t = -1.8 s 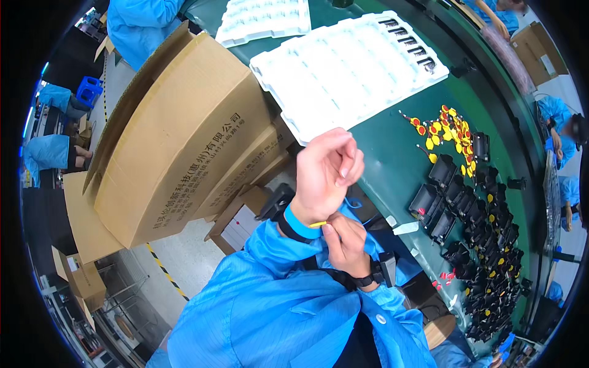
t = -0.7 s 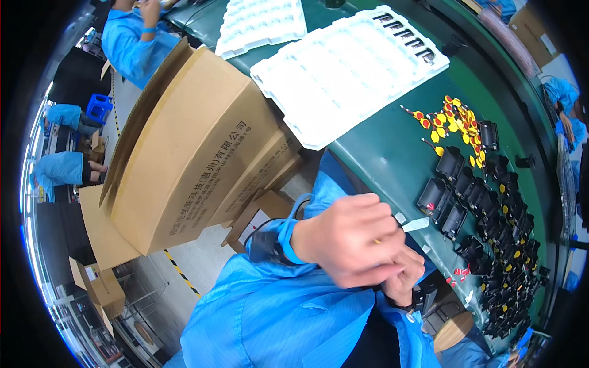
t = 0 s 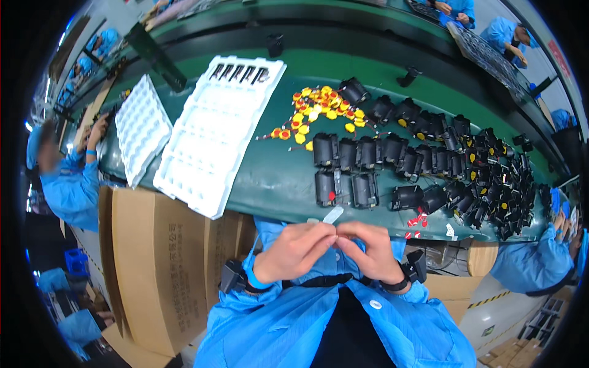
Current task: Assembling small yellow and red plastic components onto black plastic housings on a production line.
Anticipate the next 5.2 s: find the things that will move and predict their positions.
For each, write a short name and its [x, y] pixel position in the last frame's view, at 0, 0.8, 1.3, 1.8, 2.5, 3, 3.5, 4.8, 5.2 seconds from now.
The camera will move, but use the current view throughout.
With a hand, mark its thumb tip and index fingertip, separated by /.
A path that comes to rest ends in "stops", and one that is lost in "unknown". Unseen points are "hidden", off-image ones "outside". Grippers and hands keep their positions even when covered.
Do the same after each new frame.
black plastic housing: [275, 44] [276, 47] [319, 120] [355, 213] [357, 215] [361, 212] [346, 234] [297, 172] [297, 172]
yellow wired disc component: hidden [408, 235] [386, 218] [384, 221] [357, 227] [360, 230] [342, 255] hidden hidden
yellow wired disc component: hidden hidden hidden hidden hidden hidden hidden [255, 143] [342, 236]
left hand: [333, 241]/[333, 237] [282, 47]/[267, 42] [316, 155]/[310, 138] [356, 230]/[352, 218] [361, 238]/[359, 222] [362, 237]/[361, 221] [341, 251]/[338, 245] [259, 153]/[260, 151] [337, 244]/[338, 235]
right hand: [342, 239]/[339, 236] [415, 237]/[410, 237] [396, 220]/[384, 222] [393, 222]/[386, 220] [368, 227]/[367, 227] [370, 229]/[373, 229] [345, 252]/[354, 219] [365, 238]/[363, 234] [342, 240]/[342, 229]

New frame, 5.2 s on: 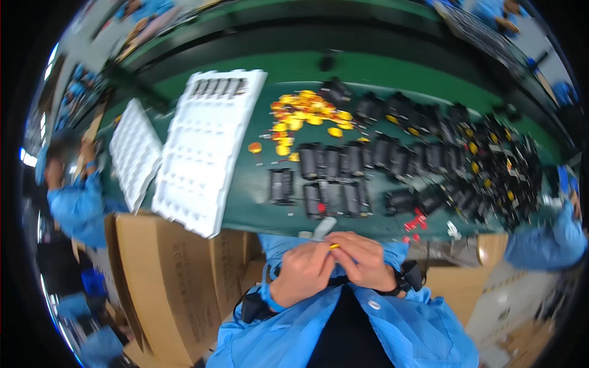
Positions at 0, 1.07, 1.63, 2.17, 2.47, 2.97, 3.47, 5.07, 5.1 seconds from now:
black plastic housing: [328, 61] [328, 61] [328, 61] [328, 61] [328, 61] [328, 61] [328, 61] [370, 216] [368, 222]
yellow wired disc component: [334, 247] [350, 249] [473, 257] [441, 241] [436, 239] [424, 255] [418, 257] [409, 226] [404, 220]
left hand: [331, 255]/[330, 246] [338, 251]/[340, 247] [408, 234]/[404, 232] [362, 251]/[366, 250] [368, 253]/[357, 263] [394, 249]/[390, 251] [415, 242]/[407, 251] [368, 240]/[365, 226] [367, 238]/[364, 224]
right hand: [334, 251]/[333, 240] [358, 251]/[350, 262] [475, 260]/[462, 268] [442, 246]/[432, 249] [434, 243]/[426, 244] [420, 261]/[415, 255] [417, 260]/[408, 256] [414, 227]/[397, 224] [409, 225]/[394, 223]

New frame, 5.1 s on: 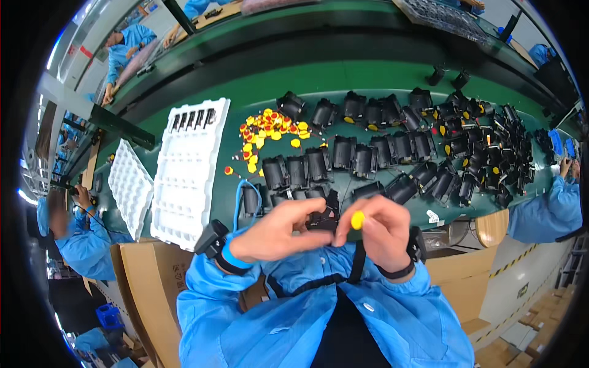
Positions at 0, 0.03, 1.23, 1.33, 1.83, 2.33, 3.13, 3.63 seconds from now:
black plastic housing: [323, 215] [322, 221] [314, 225] [314, 231] [259, 253] [203, 253] [256, 192] [256, 192]
yellow wired disc component: [358, 220] [354, 215] [320, 236] [321, 249] [253, 259] [208, 262] [256, 204] [256, 204]
left hand: [329, 238]/[326, 226] [329, 237]/[325, 224] [323, 250]/[321, 235] [322, 261]/[318, 247] [267, 274]/[262, 262] [210, 264]/[206, 252] [263, 263]/[262, 259] [296, 263]/[294, 260]
right hand: [368, 221]/[353, 221] [364, 220]/[350, 219] [331, 241]/[337, 223] [328, 249]/[331, 209] [306, 276]/[299, 247] [290, 255]/[293, 240] [352, 233]/[353, 228] [342, 231]/[344, 230]

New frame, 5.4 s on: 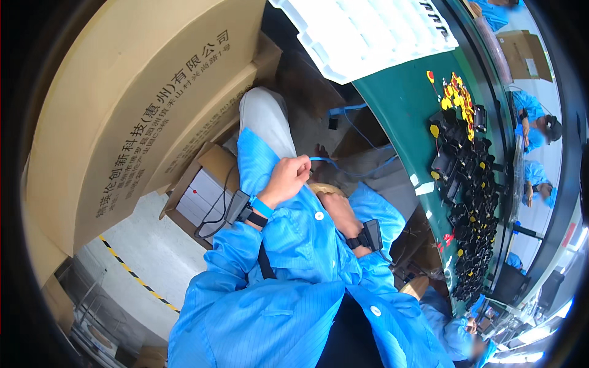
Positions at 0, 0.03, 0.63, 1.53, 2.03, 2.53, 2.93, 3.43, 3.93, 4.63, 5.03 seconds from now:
black plastic housing: hidden hidden hidden hidden hidden [323, 169] [375, 237] [410, 245] [464, 179] [426, 102] [426, 102]
yellow wired disc component: hidden hidden hidden hidden hidden hidden [389, 229] [424, 235] hidden hidden hidden
left hand: [307, 172]/[307, 171] [307, 172]/[307, 171] [305, 171]/[305, 170] [315, 135]/[313, 133] [305, 124]/[301, 122] [328, 148]/[333, 156] [367, 233]/[381, 214] [406, 234]/[418, 225] [399, 166]/[404, 154] [495, 95]/[495, 93] [462, 69]/[457, 60]
right hand: [317, 205]/[321, 203] [316, 206]/[320, 203] [306, 204]/[306, 198] [315, 199]/[314, 195] [336, 205]/[335, 204] [337, 203]/[335, 198] [375, 261]/[413, 222] [403, 278]/[440, 244] [450, 195]/[492, 167] [431, 232]/[436, 231] [438, 233]/[442, 235]

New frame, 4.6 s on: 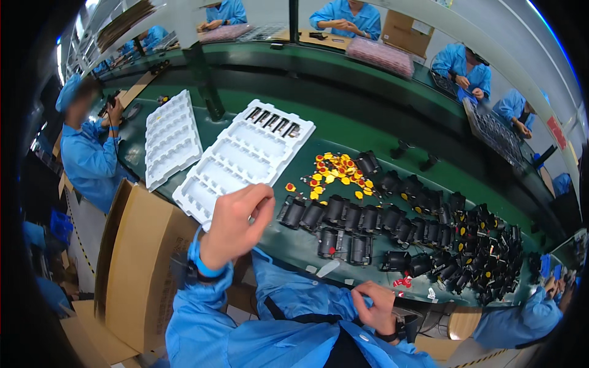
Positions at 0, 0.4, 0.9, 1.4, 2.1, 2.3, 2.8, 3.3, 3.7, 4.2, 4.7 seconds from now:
black plastic housing: [400, 149] [400, 149] [400, 149] [400, 149] [400, 149] [400, 149] [400, 149] [400, 149] [400, 149] [400, 149] [375, 117]
yellow wired disc component: hidden hidden hidden [289, 207] [348, 290] [359, 304] [351, 300] [406, 305] [446, 321] [435, 296] [406, 298]
red adhesive backing film: hidden hidden hidden hidden hidden hidden hidden [377, 287] [378, 213] [369, 122] hidden
left hand: [270, 204]/[271, 201] [320, 147]/[315, 142] [311, 144]/[314, 136] [291, 219]/[289, 197] [346, 311]/[349, 304] [346, 310]/[350, 305] [350, 308]/[351, 304] [372, 293]/[374, 291] [404, 299]/[404, 299] [371, 128]/[361, 124] [376, 126]/[371, 124]
right hand: [353, 295]/[355, 292] [365, 291]/[368, 291] [366, 294]/[369, 294] [339, 290]/[340, 283] [357, 305]/[349, 311] [368, 298]/[359, 307] [358, 296]/[349, 301] [413, 304]/[407, 306] [452, 324]/[444, 325] [441, 298]/[434, 298] [415, 297]/[406, 301]

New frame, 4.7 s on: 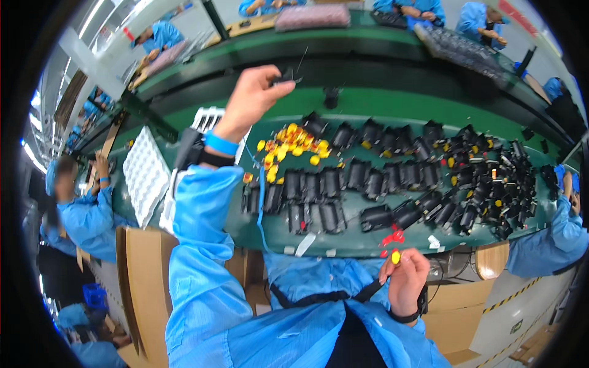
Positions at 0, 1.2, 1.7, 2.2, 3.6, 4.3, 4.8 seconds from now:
black plastic housing: [285, 79] [327, 242] [315, 244] [233, 214] [238, 202] stops
black plastic housing: [331, 98] [331, 98] [331, 98] [331, 98] [331, 98] [316, 260] [484, 199]
yellow wired disc component: [396, 258] [329, 255] hidden hidden hidden hidden hidden
left hand: [293, 87]/[288, 87] [327, 260]/[327, 250] [302, 274]/[302, 263] [226, 234]/[230, 229] [283, 94]/[277, 85] [321, 286]/[337, 277] [320, 292]/[323, 286]
right hand: [406, 254]/[397, 260] [334, 257]/[336, 240] [325, 280]/[329, 237] [359, 264]/[358, 249] [341, 267]/[340, 263] [332, 290]/[338, 249] [493, 213]/[495, 205]

